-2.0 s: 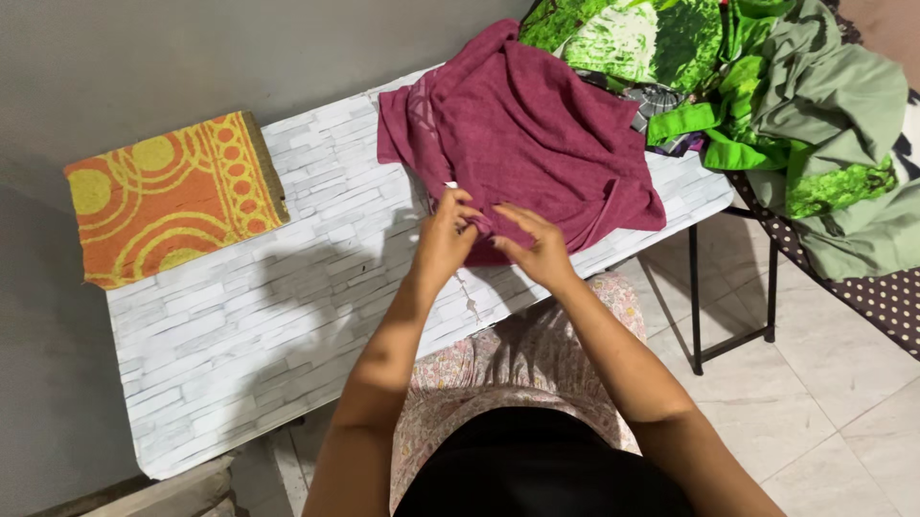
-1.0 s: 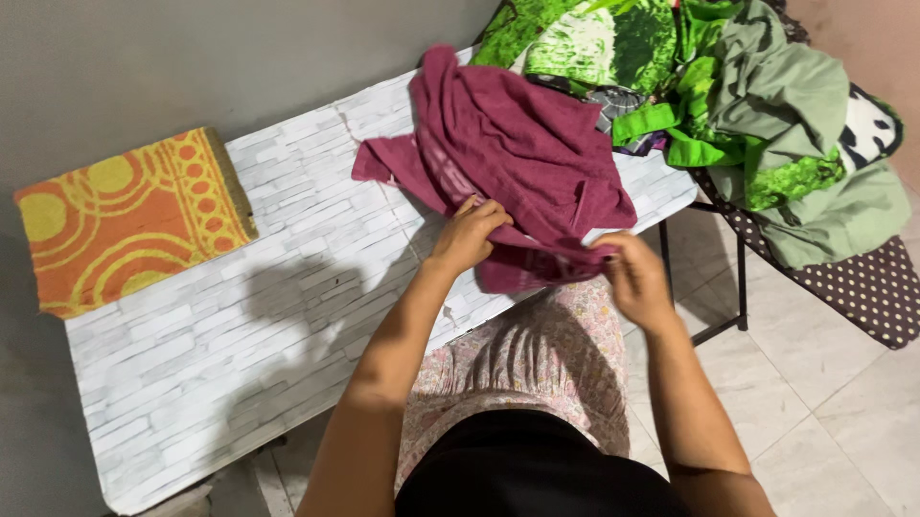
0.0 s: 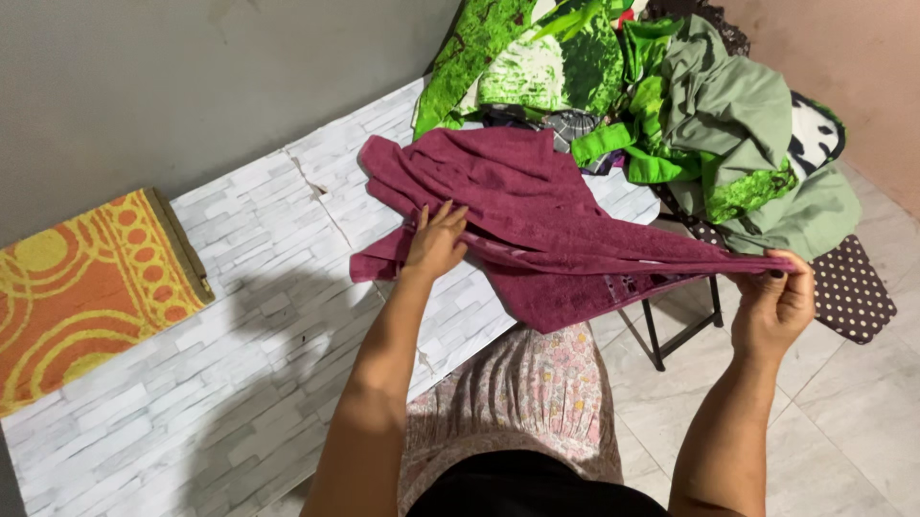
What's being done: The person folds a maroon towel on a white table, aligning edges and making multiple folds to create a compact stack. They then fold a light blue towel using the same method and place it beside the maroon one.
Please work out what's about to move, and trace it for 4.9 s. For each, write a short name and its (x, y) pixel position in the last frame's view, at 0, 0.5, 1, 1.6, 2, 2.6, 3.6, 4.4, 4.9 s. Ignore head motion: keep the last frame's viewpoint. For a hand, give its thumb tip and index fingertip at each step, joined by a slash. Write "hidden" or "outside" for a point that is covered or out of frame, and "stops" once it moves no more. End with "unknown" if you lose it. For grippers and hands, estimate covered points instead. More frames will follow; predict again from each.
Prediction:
maroon towel: (525, 218) (523, 217) (529, 217) (516, 105) (422, 110) (453, 187) (456, 192) (447, 198) (447, 197)
left hand: (462, 245)/(464, 224) (452, 247)/(457, 233) (465, 275)/(471, 265) outside/(200, 10) (234, 180)/(231, 171) (367, 286)/(372, 277) (363, 303)/(364, 291) (371, 315)/(352, 298) (375, 312)/(365, 293)
right hand: (779, 266)/(770, 256) (802, 240)/(794, 235) (821, 235)/(814, 229) (799, 22)/(784, 22) (786, 57)/(776, 61) (497, 252)/(489, 244) (489, 286)/(471, 271) (396, 313)/(379, 303) (382, 311)/(378, 297)

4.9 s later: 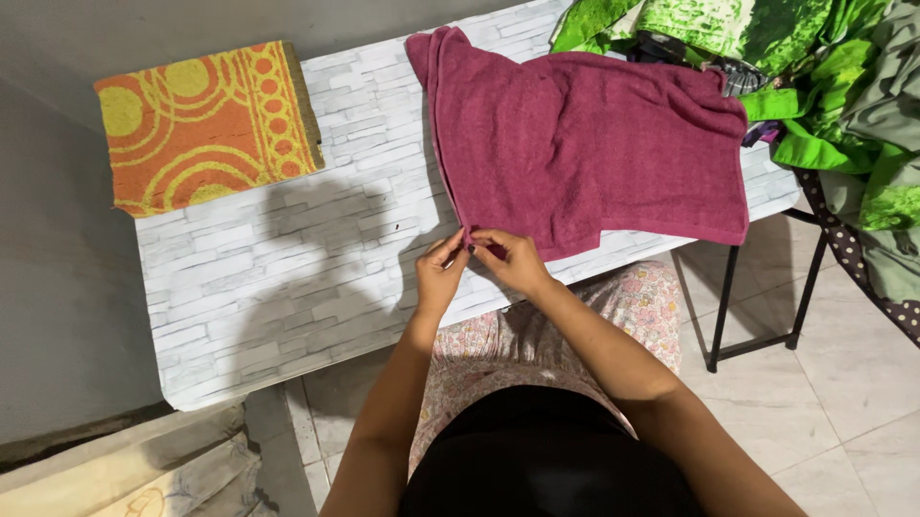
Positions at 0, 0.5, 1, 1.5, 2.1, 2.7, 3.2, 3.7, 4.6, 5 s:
maroon towel: (578, 149) (577, 150) (580, 149) (580, 148) (589, 148) (608, 170) (616, 182) (540, 99) (536, 138) (522, 143)
left hand: (467, 249)/(463, 227) (471, 244)/(467, 231) (473, 243)/(469, 234) (475, 244)/(475, 238) (490, 240)/(494, 211) (475, 220)/(487, 203) (403, 140)/(405, 147) (370, 61)/(332, 40) (447, 229)/(453, 223) (327, 214)/(340, 201)
right hand: (476, 250)/(475, 235) (487, 242)/(481, 231) (488, 240)/(483, 230) (493, 240)/(487, 230) (503, 243)/(499, 234) (837, 254)/(856, 252) (800, 225)/(820, 218) (675, 241)/(687, 230) (537, 251)/(523, 256) (604, 225)/(577, 228)

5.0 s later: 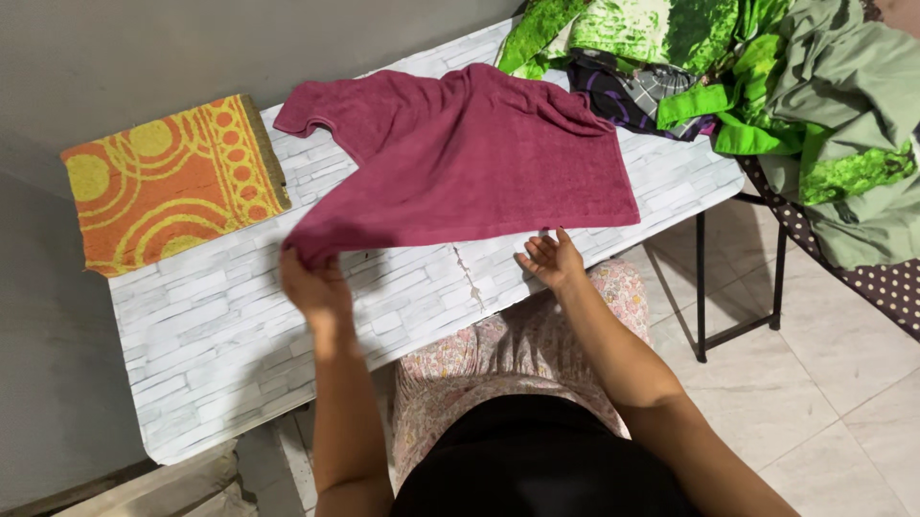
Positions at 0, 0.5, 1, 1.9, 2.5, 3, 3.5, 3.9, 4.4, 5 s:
maroon towel: (467, 161) (466, 164) (456, 160) outside (468, 197) (480, 223) (474, 212) (495, 217) (478, 206) (502, 221)
left hand: (287, 248)/(299, 234) (303, 247)/(298, 241) (202, 253)/(203, 242) outside (222, 310)/(221, 302) (227, 233)/(220, 232) (299, 158)/(291, 152) (303, 171)/(278, 152) (348, 156)/(336, 138) (474, 252)/(476, 239)
right hand: (562, 230)/(537, 236) (604, 198)/(608, 211) (757, 188)/(747, 179) outside (800, 244)/(784, 237) (796, 191)/(789, 204) (642, 100)/(638, 104) (508, 159)/(507, 155) (490, 202)/(490, 187) (496, 242)/(491, 226)

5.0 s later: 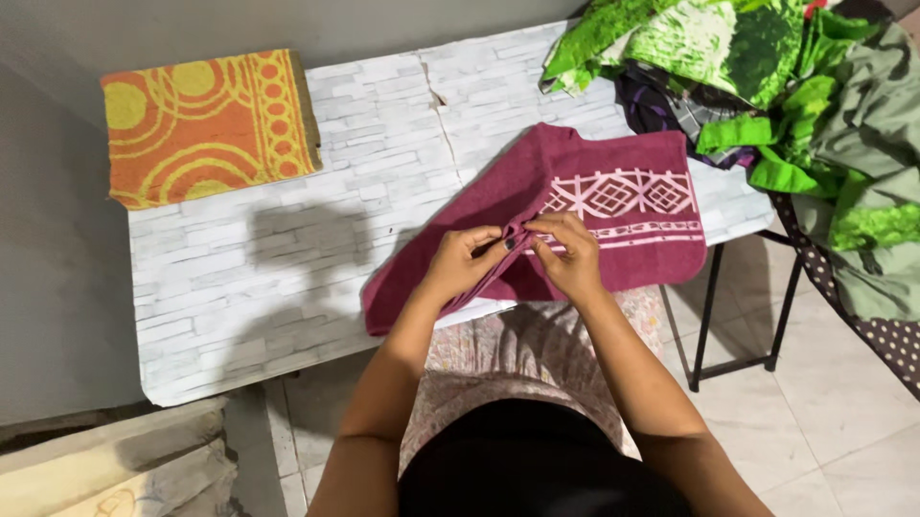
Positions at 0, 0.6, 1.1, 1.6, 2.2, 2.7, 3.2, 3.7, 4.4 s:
maroon towel: (539, 223) (544, 224) (543, 226) (544, 226) (543, 224) (542, 226) (585, 222) (586, 212) (595, 228)
left hand: (506, 249)/(509, 237) (506, 244)/(510, 232) (511, 248)/(514, 240) (510, 236)/(512, 221) (518, 229)/(518, 215) (522, 235)/(523, 222) (463, 240)/(462, 227) (420, 161)/(421, 142) (524, 204)/(531, 187)
right hand: (530, 243)/(529, 225) (530, 239)/(532, 231) (530, 243)/(528, 230) (537, 233)/(535, 225) (536, 231)/(538, 225) (539, 226)/(526, 213) (694, 143)/(703, 131) (728, 130)/(739, 122) (548, 202)/(562, 189)

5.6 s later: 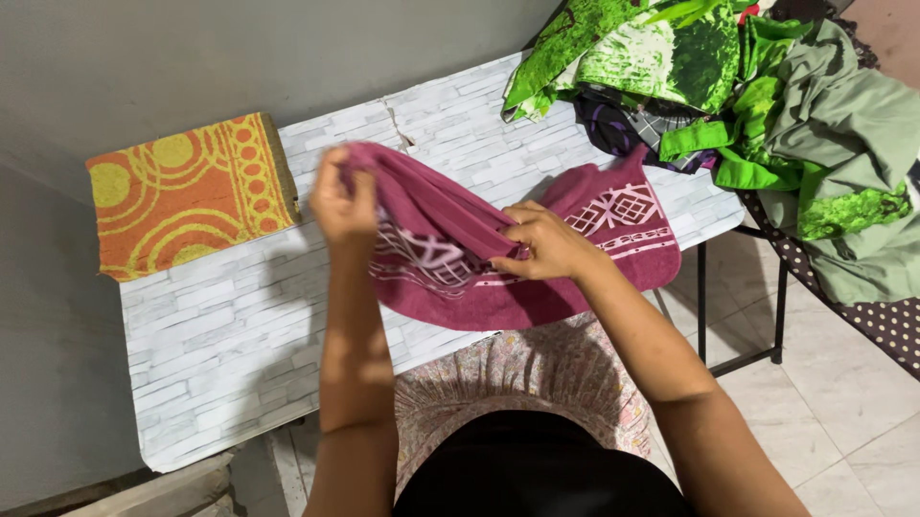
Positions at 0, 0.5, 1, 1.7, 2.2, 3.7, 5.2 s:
maroon towel: (503, 251) (455, 236) (653, 18) (480, 199) (462, 206) stops
left hand: (370, 163)/(372, 163) (287, 87)/(281, 74) unknown
right hand: (496, 267)/(493, 250) (554, 258)/(568, 253) (803, 55)/(802, 20) (543, 284)/(533, 273) (573, 287)/(574, 278) (638, 305)/(646, 296) (630, 316)/(638, 300)

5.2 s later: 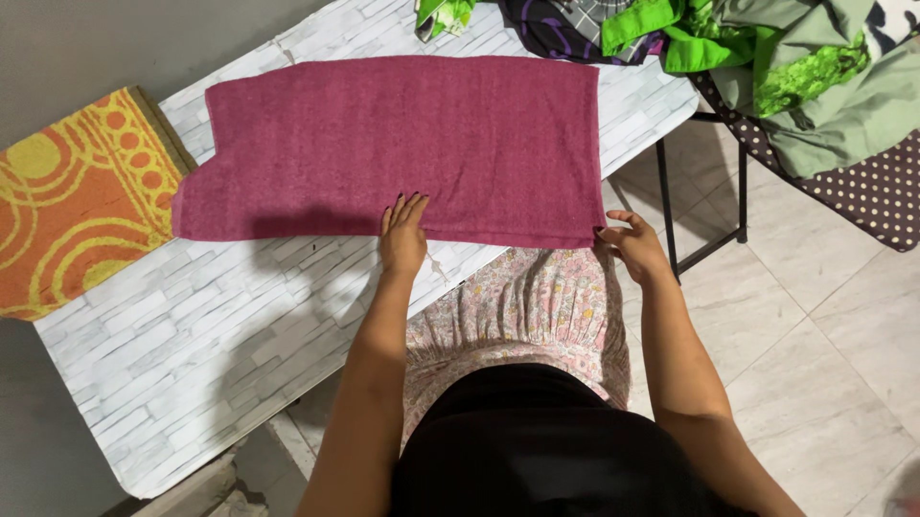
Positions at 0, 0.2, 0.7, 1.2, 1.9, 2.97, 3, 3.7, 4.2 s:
maroon towel: (402, 149) (404, 152) (406, 155) (427, 154) (437, 151) (433, 145) (434, 146) (443, 149) (502, 143)
left hand: (415, 226)/(425, 199) (401, 213)/(412, 195) (398, 226)/(402, 195) (399, 232)/(397, 199) (326, 232)/(298, 238) (265, 220)/(262, 227) (266, 220)/(262, 228) (250, 173)/(235, 183) (548, 182)/(561, 147)
right hand: (603, 233)/(609, 215) (597, 236)/(604, 217) (583, 245)/(601, 230) (634, 224)/(638, 225) (501, 218)/(494, 204) (428, 232)/(420, 215) (428, 232)/(420, 215) (457, 204)/(459, 178) (616, 179)/(589, 175)

